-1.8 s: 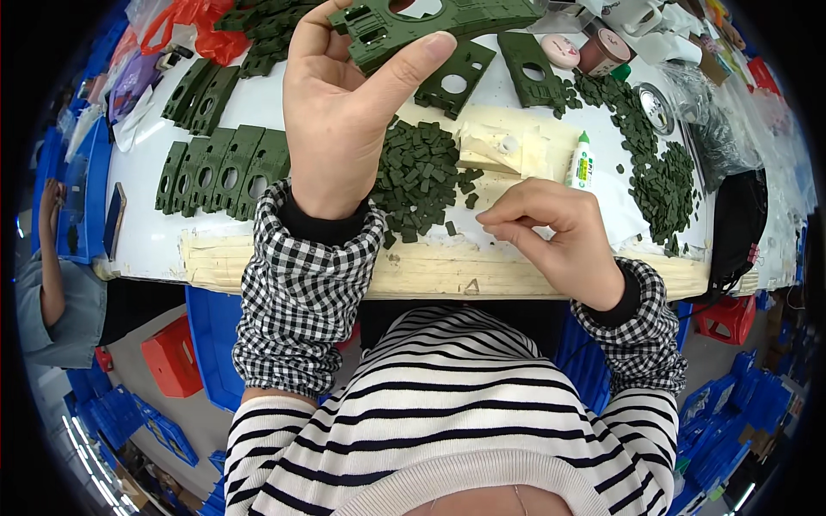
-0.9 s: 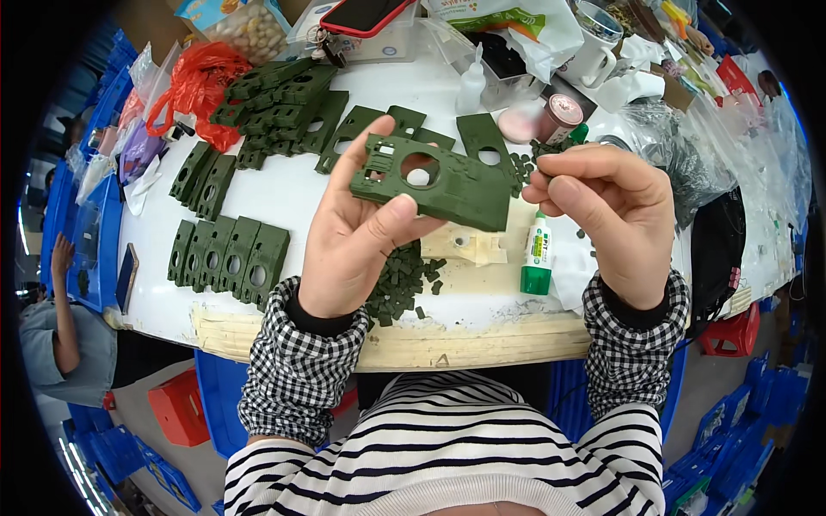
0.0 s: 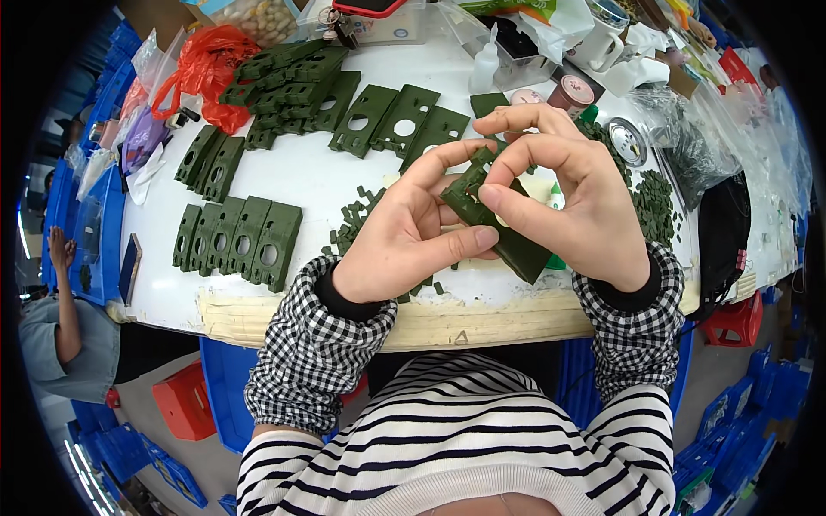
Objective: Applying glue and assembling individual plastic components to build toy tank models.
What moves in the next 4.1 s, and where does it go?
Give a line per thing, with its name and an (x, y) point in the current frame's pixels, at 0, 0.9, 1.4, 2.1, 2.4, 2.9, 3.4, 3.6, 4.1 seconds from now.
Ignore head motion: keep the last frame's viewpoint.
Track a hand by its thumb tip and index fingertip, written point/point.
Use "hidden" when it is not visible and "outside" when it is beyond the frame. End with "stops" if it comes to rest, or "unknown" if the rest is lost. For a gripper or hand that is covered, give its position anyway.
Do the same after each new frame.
green toy tank hull: (498, 217) (498, 219) (498, 220) (454, 256) (442, 259) (446, 198) (446, 190) stops
left hand: (495, 233)/(486, 146) (495, 232)/(487, 148) (494, 234)/(489, 149) (438, 197)/(511, 178) (442, 186)/(500, 181) (480, 247)/(476, 154) (477, 230)/(468, 149) (479, 222)/(465, 145) (478, 216)/(466, 144)
right hand: (497, 198)/(506, 192) (490, 201)/(503, 192) (492, 200)/(504, 195) (540, 248)/(528, 145) (514, 264)/(497, 183) (584, 238)/(602, 191) (650, 232)/(655, 234) (657, 228)/(659, 230) (631, 245)/(634, 243)

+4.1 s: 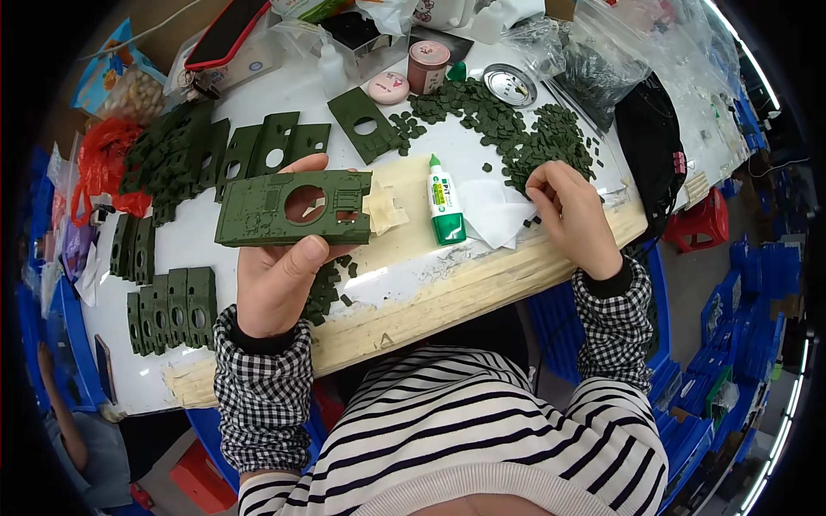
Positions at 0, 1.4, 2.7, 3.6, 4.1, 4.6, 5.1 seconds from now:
green toy tank hull: (296, 208) (321, 206) (322, 206) (321, 208) (312, 207) (321, 209) (346, 206)
small green plastic part: hidden (376, 227) (372, 228) (370, 231) (362, 234) (365, 211) hidden
left hand: (320, 230)/(315, 157) (353, 247)/(343, 163) (355, 248)/(343, 164) (357, 249)/(343, 167) (338, 247)/(323, 152) (340, 252)/(326, 152) (291, 255)/(372, 185)
right hand: (541, 189)/(544, 185) (398, 225)/(405, 219) (393, 218)/(398, 206) (393, 218)/(400, 208) (406, 246)/(385, 196) (392, 252)/(363, 228) (443, 209)/(426, 137)

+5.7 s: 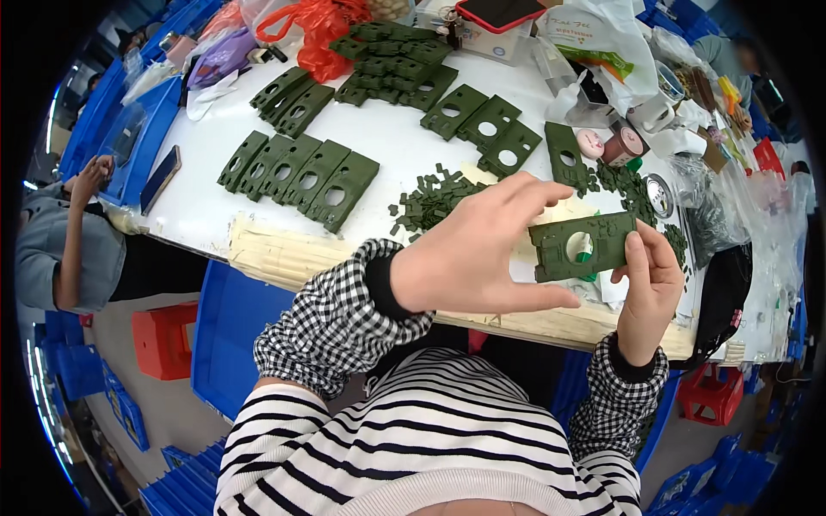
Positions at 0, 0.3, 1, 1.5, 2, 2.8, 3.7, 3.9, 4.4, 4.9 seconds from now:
green toy tank hull: (585, 246) (505, 246) (233, 275) (237, 268) (237, 269) (236, 271) hidden hidden hidden hidden
green toy tank hull: (343, 190) (343, 190) (343, 190) (343, 190) (343, 190) (343, 190) (343, 190) (343, 190) (357, 180) (562, 150)
left hand: (559, 286)/(568, 198) (464, 284)/(469, 214) (236, 289)/(217, 282) (244, 281)/(225, 275) (246, 260)/(234, 251) (241, 293)/(216, 297) (217, 263)/(205, 264) (238, 249)/(219, 244) (352, 212)/(340, 188) (538, 178)/(553, 119)
right hand: (633, 237)/(626, 219) (574, 246)/(576, 212) (579, 300)/(570, 279) (594, 311)/(586, 294) (584, 311)/(576, 293) (574, 311)/(567, 297) (583, 319)/(578, 304) (585, 314)/(580, 299) (634, 293)/(634, 284) (616, 243)/(623, 241)

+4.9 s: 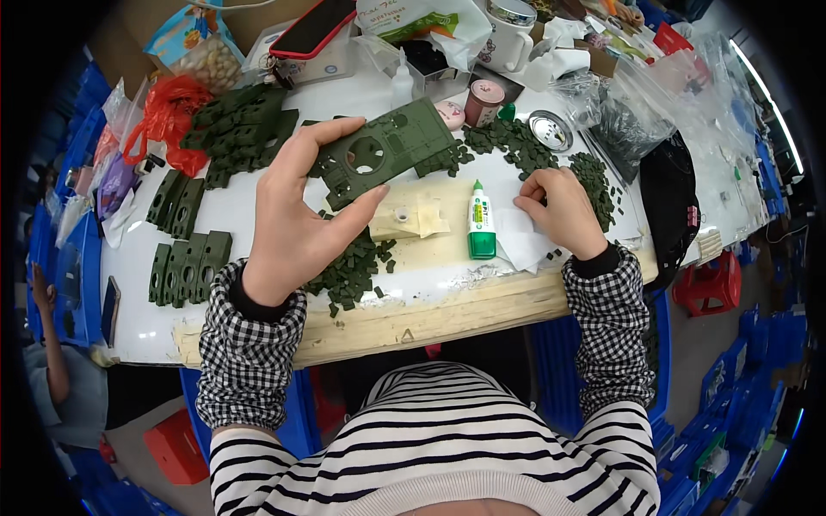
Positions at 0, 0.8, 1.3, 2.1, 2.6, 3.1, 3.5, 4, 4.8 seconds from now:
green toy tank hull: (382, 150) (380, 160) (387, 176) (397, 193) (397, 194) (397, 195) (395, 188) (400, 196) (358, 148)
small green plastic part: hidden (453, 133) (440, 149) (425, 169) hidden hidden hidden hidden hidden
left hand: (370, 191)/(356, 125) (369, 198)/(356, 137) (372, 209)/(366, 149) (384, 228)/(386, 166) (385, 226)/(387, 166) (386, 225)/(387, 167) (381, 226)/(382, 161) (384, 232)/(387, 167) (354, 180)/(335, 123)
right hand: (524, 203)/(531, 198) (465, 137)/(454, 123) (448, 157)/(447, 153) (433, 174)/(437, 170) (434, 173)/(438, 169) (435, 171)/(445, 169) (440, 159)/(441, 146) (435, 167)/(441, 150) (401, 290)/(396, 276)

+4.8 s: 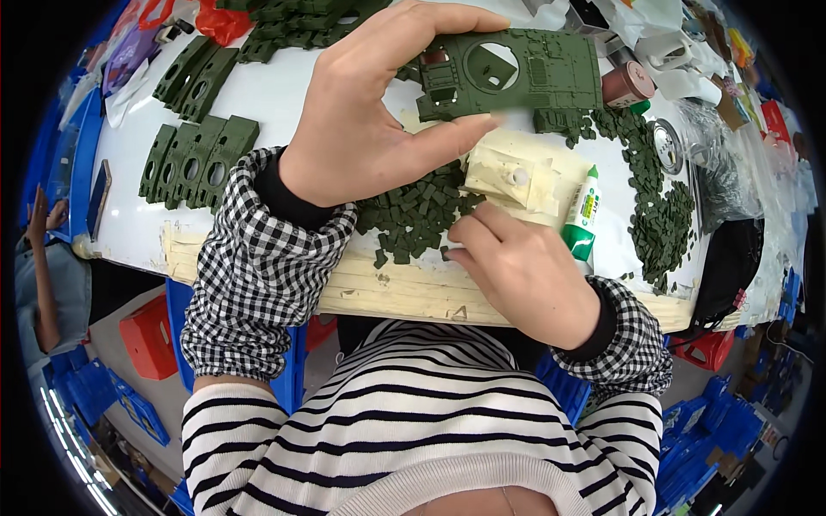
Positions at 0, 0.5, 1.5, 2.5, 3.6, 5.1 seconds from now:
green toy tank hull: (510, 72) (507, 71) (531, 115) (542, 185) (531, 198) (524, 239)
small green plastic part: hidden hidden (617, 163) (530, 166) hidden hidden
left hand: (488, 113)/(495, 24) (491, 109)/(499, 24) (487, 157)/(511, 60) (501, 220)/(532, 109) (494, 223)/(534, 122) (494, 241)/(555, 125)
right hand: (469, 256)/(469, 238) (489, 253)/(479, 229) (612, 176)/(623, 155) (545, 178)/(556, 167) (528, 181)/(541, 173) (595, 199)/(597, 129)

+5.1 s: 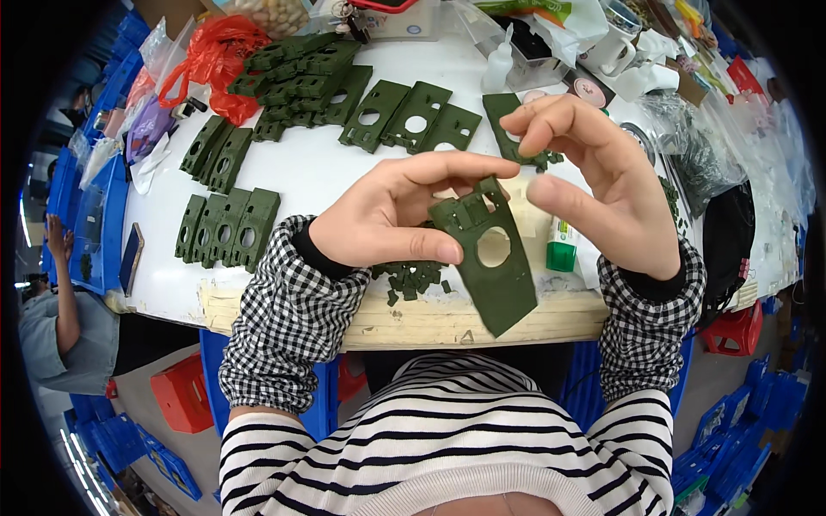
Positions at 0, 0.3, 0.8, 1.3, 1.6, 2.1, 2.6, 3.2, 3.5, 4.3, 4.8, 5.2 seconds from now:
green toy tank hull: (492, 255) (445, 291) (431, 265) (417, 249) (446, 159) (430, 154) (426, 138) (424, 134) (420, 131) (441, 156) (448, 166) (450, 166)
small green plastic part: hidden hidden hidden hidden hidden hidden hidden (700, 226) (687, 210) (512, 186) (505, 202) (503, 200)
left hand: (465, 260)/(503, 160) (426, 217)/(487, 146) (437, 172)/(494, 170) (434, 161)/(476, 155) (463, 220)/(448, 110) (438, 188)/(439, 109) (428, 159)/(439, 102) (413, 147)/(433, 103) (413, 152)/(429, 98) (459, 199)/(463, 117) (468, 208)/(479, 128) unknown
right hand: (531, 208)/(527, 154) (520, 299)/(481, 161) (484, 271)/(463, 182) (476, 266)/(458, 171) (488, 214)/(500, 109) (693, 236)/(695, 234) (681, 243)/(684, 241) (702, 231)/(703, 229) (691, 223)/(691, 204) (524, 196)/(533, 184) (517, 209)/(525, 202) (519, 206)/(523, 200)

